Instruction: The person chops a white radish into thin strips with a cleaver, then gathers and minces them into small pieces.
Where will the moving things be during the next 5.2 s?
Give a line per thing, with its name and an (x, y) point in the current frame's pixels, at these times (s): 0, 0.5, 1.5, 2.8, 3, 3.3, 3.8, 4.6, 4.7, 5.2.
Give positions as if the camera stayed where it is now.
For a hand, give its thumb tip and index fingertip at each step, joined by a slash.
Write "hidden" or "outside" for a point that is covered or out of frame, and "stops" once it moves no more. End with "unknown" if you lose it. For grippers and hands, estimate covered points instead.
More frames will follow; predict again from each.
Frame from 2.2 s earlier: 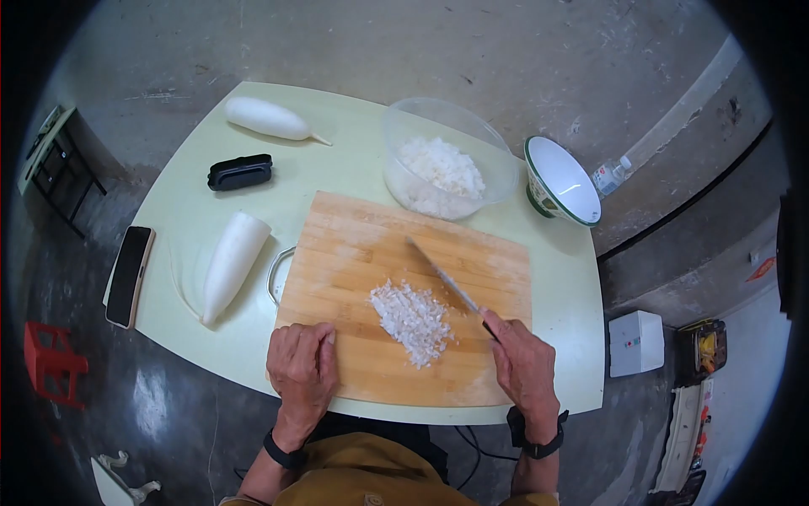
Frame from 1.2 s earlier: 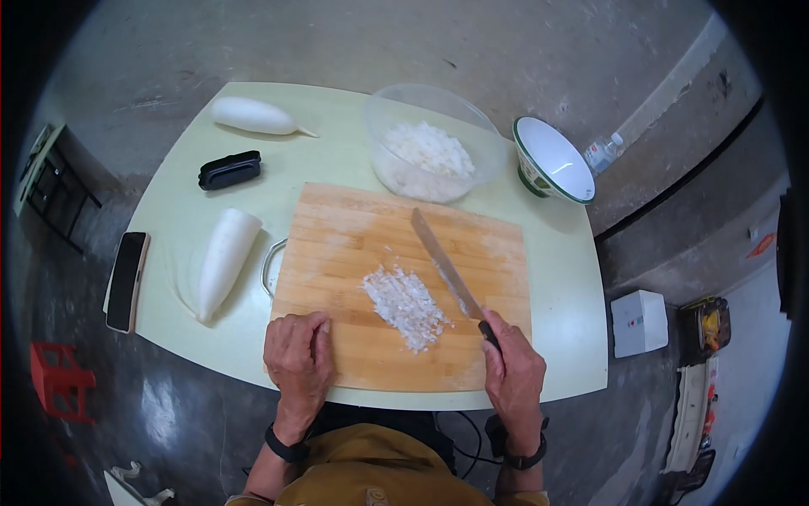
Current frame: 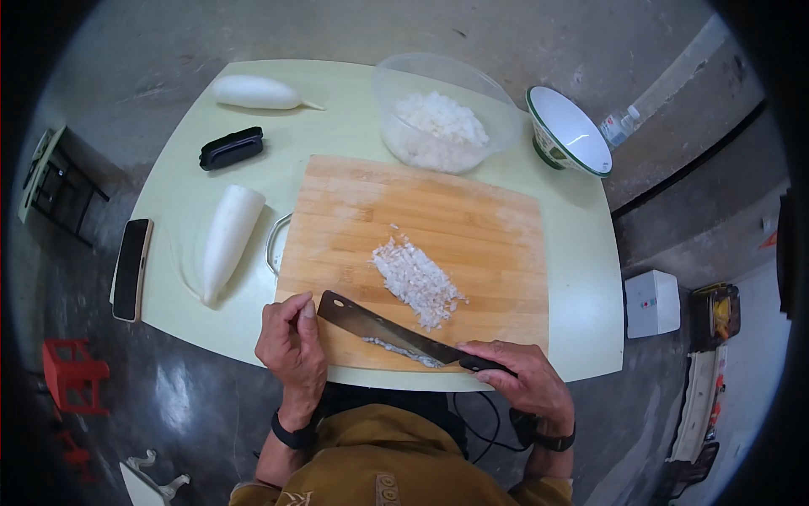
steel cleaver with black handle: (407, 340) (430, 268) (427, 255) (437, 244) (433, 246) (426, 250) (439, 256) stops
left hand: (306, 302)/(305, 293) (314, 302)/(314, 295) (321, 302)/(321, 295) stops
right hand: (476, 374)/(464, 342) (502, 316)/(492, 284) (488, 319)/(484, 279) (486, 313)/(487, 273) (486, 316)/(485, 277) (481, 323)/(481, 282) (483, 323)/(486, 286) (491, 330)/(492, 293) stops

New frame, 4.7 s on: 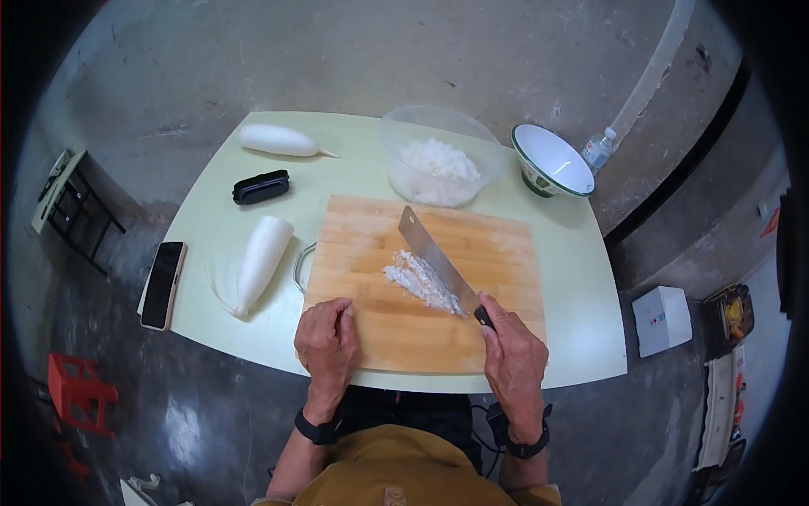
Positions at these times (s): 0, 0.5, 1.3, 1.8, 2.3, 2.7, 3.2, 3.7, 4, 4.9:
steel cleaver with black handle: (441, 266) (439, 265) (470, 253) (448, 265) (448, 256) (443, 260) (437, 259) (425, 267) (402, 274) (437, 264)
right hand: (486, 328)/(484, 294) (483, 328)/(479, 292) (504, 306)/(504, 274) (495, 321)/(492, 290) (493, 320)/(490, 287) (489, 317)/(487, 285) (485, 319)/(484, 284) (478, 328)/(474, 291) (455, 331)/(450, 294) (485, 325)/(485, 288)

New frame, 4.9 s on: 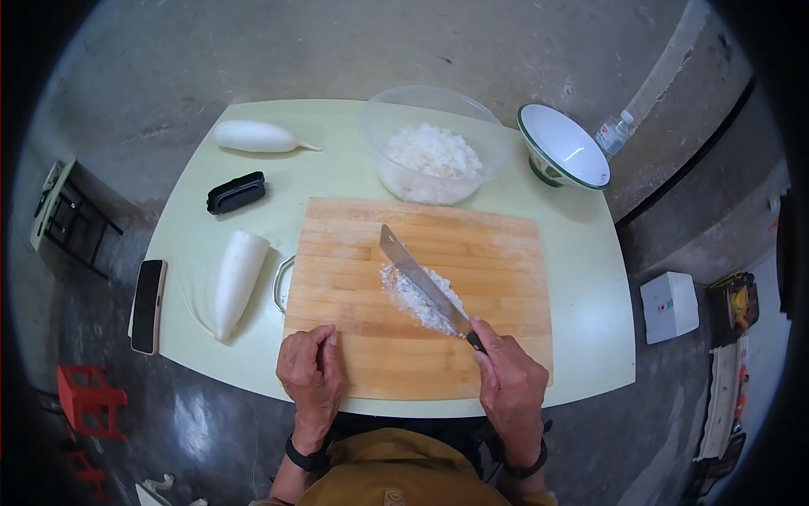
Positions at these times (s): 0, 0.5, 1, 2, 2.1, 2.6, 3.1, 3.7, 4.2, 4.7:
steel cleaver with black handle: (427, 286) (445, 279) (442, 279) (447, 274) (439, 280) (444, 272) (443, 274) (457, 272) stops
right hand: (483, 355)/(483, 316) (492, 349)/(496, 312) (496, 351)/(494, 316) (493, 350)/(494, 313) (494, 351)/(493, 315) (495, 350)/(492, 315) (494, 349)/(493, 313) (501, 347)/(502, 311) stops

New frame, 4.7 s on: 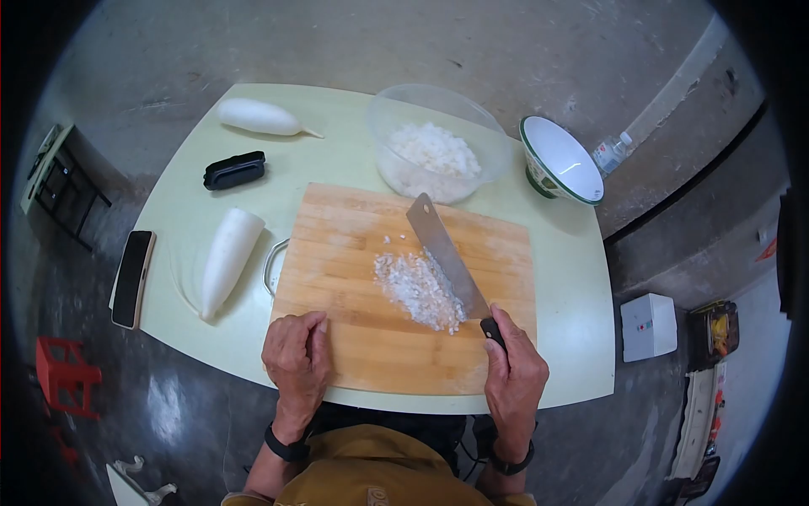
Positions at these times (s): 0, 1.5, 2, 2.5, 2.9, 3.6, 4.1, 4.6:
steel cleaver with black handle: (451, 267) (426, 278) (426, 276) (415, 281) (420, 284) (437, 267) (443, 266) (426, 271)
right hand: (490, 343)/(495, 309) (475, 349)/(478, 313) (477, 351)/(479, 315) (470, 353)/(470, 317) (472, 353)/(473, 316) (479, 346)/(485, 306) (483, 339)/(489, 303) (477, 346)/(477, 309)

